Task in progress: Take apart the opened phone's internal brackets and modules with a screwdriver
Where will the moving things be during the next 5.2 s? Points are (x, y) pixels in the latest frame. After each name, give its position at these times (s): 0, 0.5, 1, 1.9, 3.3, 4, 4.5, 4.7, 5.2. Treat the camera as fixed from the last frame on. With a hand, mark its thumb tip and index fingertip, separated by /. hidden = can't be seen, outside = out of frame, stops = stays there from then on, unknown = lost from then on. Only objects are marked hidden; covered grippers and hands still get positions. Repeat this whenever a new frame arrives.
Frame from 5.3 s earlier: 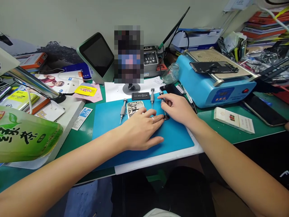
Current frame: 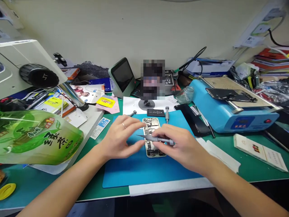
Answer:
grey screwdriver with silver rings: (157, 139) (153, 147) (163, 134) (164, 144) (159, 151) (153, 151) (155, 149) stops
left hand: (141, 137)/(144, 127) (147, 143)/(149, 139) (146, 144)/(148, 138) (140, 154)/(146, 153) (139, 155)/(140, 157) (140, 158)/(138, 157) (141, 159)/(137, 157) (140, 159)/(137, 157) (140, 158)/(139, 158)
right hand: (155, 141)/(153, 139) (147, 145)/(146, 146) (159, 141)/(163, 123) (161, 149)/(164, 134) (158, 155)/(155, 142) (157, 154)/(152, 147) (161, 151)/(155, 143) (158, 151)/(154, 143) (159, 152)/(154, 142)

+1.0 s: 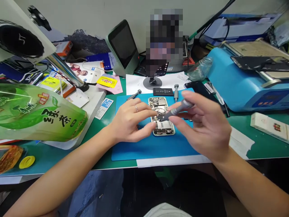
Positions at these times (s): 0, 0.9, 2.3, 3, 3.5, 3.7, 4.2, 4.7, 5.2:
grey screwdriver with silver rings: (177, 110) (175, 122) (169, 129) (162, 129) (165, 127) (165, 126) (165, 125) (165, 125) (165, 122)
left hand: (155, 122)/(157, 116) (148, 132)/(153, 131) (147, 133)/(147, 135) (147, 136)/(146, 134) (148, 137)/(145, 135) (148, 136)/(145, 135) (148, 136)/(147, 135) stops
right hand: (170, 119)/(182, 93) (171, 128)/(178, 110) (167, 133)/(168, 118) (167, 132)/(163, 124) (171, 129)/(167, 120) (168, 129)/(165, 120) (169, 130)/(167, 118) (169, 129)/(166, 116) (165, 128)/(166, 111)

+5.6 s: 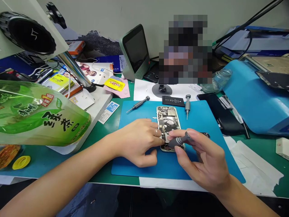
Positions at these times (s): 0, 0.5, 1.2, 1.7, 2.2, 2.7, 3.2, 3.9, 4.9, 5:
grey screwdriver with silver rings: (179, 141) (180, 143) (184, 139) (185, 137) (185, 137) (192, 143) (200, 142) (208, 142) (180, 153) (180, 152)
left hand: (153, 150)/(156, 151) (154, 150)/(155, 151) (153, 150)/(155, 151) (153, 150)/(155, 151) (162, 149)/(159, 147) (172, 146)/(166, 145) (169, 146)/(166, 146) (167, 132)/(163, 135) (163, 128)/(155, 133) (163, 129)/(155, 134)
right hand: (178, 146)/(187, 130) (176, 148)/(189, 132) (178, 145)/(193, 126) (179, 143)/(194, 124) (179, 144)/(195, 124) (182, 145)/(208, 128) (187, 145)/(223, 126) (196, 142)/(231, 127) (171, 149)/(165, 143) (170, 149)/(165, 143)

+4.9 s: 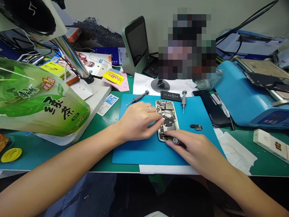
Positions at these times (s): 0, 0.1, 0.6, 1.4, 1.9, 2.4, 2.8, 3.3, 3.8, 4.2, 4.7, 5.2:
grey screwdriver with silver rings: (177, 142) (178, 141) (177, 137) (176, 136) (177, 134) (178, 133) (214, 116) (185, 116) (183, 127) (181, 133) (179, 134) (178, 134)
left hand: (164, 119)/(155, 124) (164, 119)/(155, 125) (163, 122)/(157, 125) (163, 129)/(158, 131) (164, 138)/(163, 134) (164, 136)/(161, 134) (164, 136)/(159, 133) (168, 124)/(164, 123) (165, 123)/(162, 125) (161, 128)/(156, 130) (162, 133)/(155, 133) (161, 134)/(154, 132)
right hand: (170, 139)/(164, 134) (169, 138)/(164, 133) (168, 134)/(163, 135) (168, 133)/(163, 135) (168, 131)/(164, 134) (170, 131)/(166, 132) (213, 100)/(206, 110) (188, 109)/(189, 114) (182, 129)/(174, 122) (185, 133)/(175, 130) (183, 133)/(172, 130) (182, 134)/(173, 131)

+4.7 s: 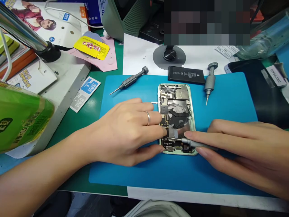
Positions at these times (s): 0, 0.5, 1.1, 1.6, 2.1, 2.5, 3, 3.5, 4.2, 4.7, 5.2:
small dark metal bracket: (169, 142) (169, 142) (169, 142) (169, 142) (169, 142) (169, 142) (169, 142) (169, 142) (168, 138) (167, 135) (167, 131)
left hand: (164, 144)/(153, 139) (163, 143)/(152, 138) (162, 143)/(156, 134) (161, 143)/(157, 135) (160, 143)/(158, 133) (161, 143)/(161, 133) (161, 143)/(161, 134) (160, 143)/(162, 134) (163, 145)/(160, 133) (172, 145)/(166, 132) (171, 142)/(165, 131)
right hand: (204, 144)/(184, 135) (203, 145)/(184, 137) (202, 144)/(182, 137) (202, 144)/(183, 137) (203, 143)/(182, 136) (203, 144)/(182, 136) (198, 148)/(185, 137) (194, 147)/(183, 137) (197, 145)/(184, 137) (199, 145)/(185, 135) (201, 142)/(187, 132)

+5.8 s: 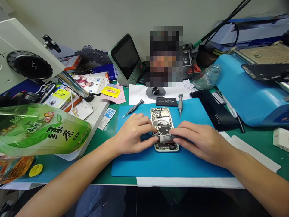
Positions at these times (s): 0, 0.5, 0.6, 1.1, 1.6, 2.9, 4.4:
grey screwdriver with silver rings: (175, 137) (175, 136) (176, 136) (175, 136) (176, 136) (198, 116) hidden
small dark metal bracket: (157, 134) (156, 133) (156, 133) (156, 133) (158, 133) (143, 117) (147, 123)
left hand: (159, 138)/(157, 133) (159, 137)/(156, 133) (159, 137)/(156, 133) (159, 136)/(156, 133) (162, 139)/(156, 133) (146, 119)/(143, 120) (151, 126)/(146, 124)
right hand: (176, 137)/(169, 133) (177, 135)/(169, 130) (178, 135)/(170, 130) (177, 135)/(169, 130) (178, 135)/(169, 130) (192, 116)/(189, 111) (171, 131)/(167, 115)

